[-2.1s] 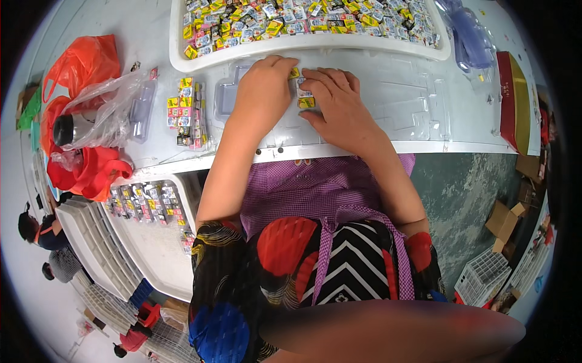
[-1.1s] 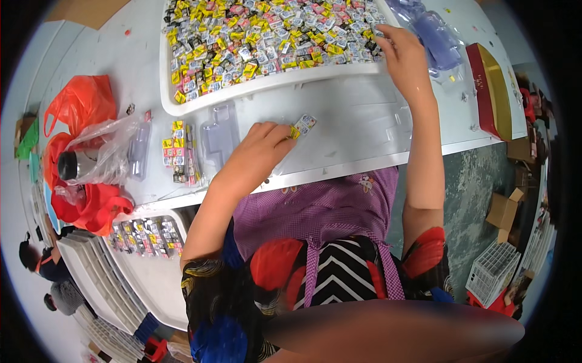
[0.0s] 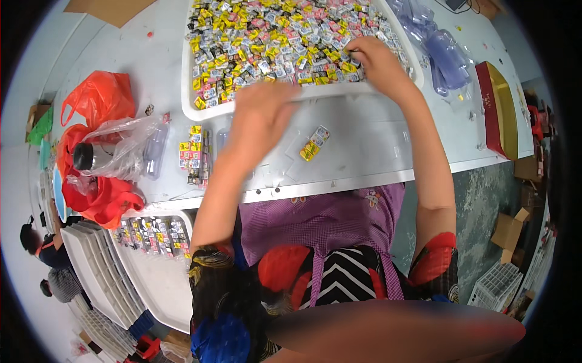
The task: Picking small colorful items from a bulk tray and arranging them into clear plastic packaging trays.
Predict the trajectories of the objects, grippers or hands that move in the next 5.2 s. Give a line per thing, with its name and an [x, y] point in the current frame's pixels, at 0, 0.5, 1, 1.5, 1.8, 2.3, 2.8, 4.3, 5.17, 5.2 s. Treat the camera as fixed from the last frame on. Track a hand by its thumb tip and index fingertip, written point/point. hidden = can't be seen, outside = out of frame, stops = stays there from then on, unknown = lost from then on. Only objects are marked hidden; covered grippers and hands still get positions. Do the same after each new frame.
handful of mixed colorful erasers: hidden hidden hidden hidden [258, 51] [242, 60] [251, 64] [264, 126] [251, 127] [253, 126]
small bunch of black erasers: hidden [317, 60] [321, 53] [326, 47] [331, 70] [338, 120] hidden hidden [359, 127] [357, 127]
left hand: [288, 108]/[293, 92] [289, 18]/[274, 4] [339, 31]/[329, 13] [270, 25]/[272, 31] [261, 31]/[264, 32] [243, 33]/[246, 35] [256, 32]/[259, 31] [280, 105]/[283, 93] [238, 97]/[245, 89] [242, 98]/[248, 89]
right hand: [355, 52]/[350, 45] [318, 65]/[315, 58] [323, 64]/[320, 58] [325, 48]/[323, 43] [342, 39]/[340, 31] [339, 117]/[323, 107] [316, 164]/[310, 163] [317, 146]/[308, 132] [361, 118]/[349, 105] [356, 120]/[346, 108]

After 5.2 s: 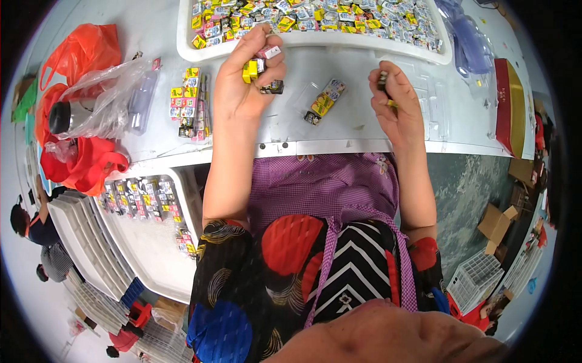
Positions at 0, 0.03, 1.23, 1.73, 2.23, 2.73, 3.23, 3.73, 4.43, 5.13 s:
clear plastic packaging tray with erasers: [321, 104] [321, 104] [321, 104] [321, 104] [321, 104] [327, 97] [325, 96] [329, 95] [320, 102] [324, 98]
handful of mixed colorful erasers: [262, 70] [265, 70] [274, 81] [304, 102] [293, 111] hidden hidden hidden [299, 82] hidden
small bunch of black erasers: [385, 87] [382, 87] hidden [345, 91] [343, 138] hidden hidden hidden [366, 88] [349, 89]
left hand: [250, 35]/[259, 27] [254, 36]/[263, 28] [263, 47]/[271, 42] [310, 64]/[310, 48] [308, 77]/[311, 62] [301, 126]/[309, 119] [290, 143]/[312, 119] [291, 109]/[308, 94] [275, 47]/[281, 38] [299, 97]/[319, 86]
right hand: [389, 78]/[376, 63] [382, 79]/[370, 65] [311, 121]/[314, 117] [318, 90]/[320, 75] [319, 135]/[321, 127] [321, 136]/[316, 125] [356, 110]/[332, 82] [369, 100]/[362, 78] [358, 92]/[353, 78] [349, 82]/[341, 75]

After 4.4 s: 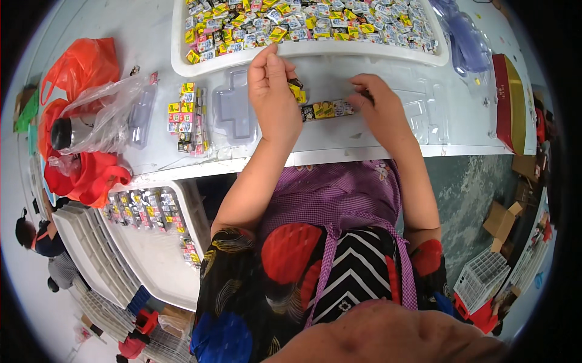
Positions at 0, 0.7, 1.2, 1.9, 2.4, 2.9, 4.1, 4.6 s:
handful of mixed colorful erasers: [296, 92] hidden hidden [276, 112] hidden hidden hidden hidden
small bunch of black erasers: [365, 94] [347, 97] [324, 96] [331, 90] stops
left hand: [271, 57]/[277, 47] [297, 106]/[317, 94] [305, 105]/[312, 97] [289, 84]/[294, 74] [277, 82]/[278, 77] [292, 86]/[293, 79] [291, 107]/[307, 96] [286, 90]/[299, 76]
right hand: [357, 99]/[351, 85] [347, 89]/[339, 82] [326, 88]/[322, 84] [371, 69]/[362, 60] [455, 28]/[455, 23] outside [323, 96]/[322, 91] [332, 105]/[331, 83]

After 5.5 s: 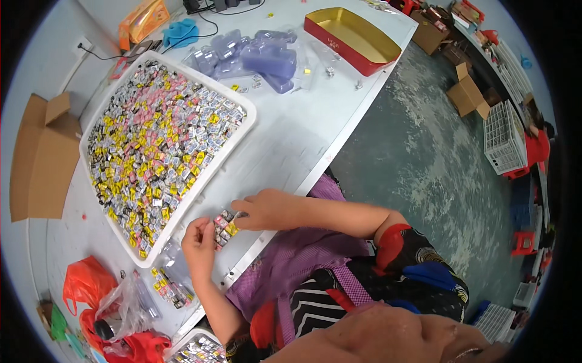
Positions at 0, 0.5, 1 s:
clear plastic packaging tray with erasers: [227, 228] [162, 276] [164, 290]
left hand: [208, 224]/[207, 221] [152, 288]/[152, 286] [160, 300]/[162, 300]
right hand: [248, 227]/[245, 223] [340, 109]/[337, 104] [318, 129]/[314, 122]

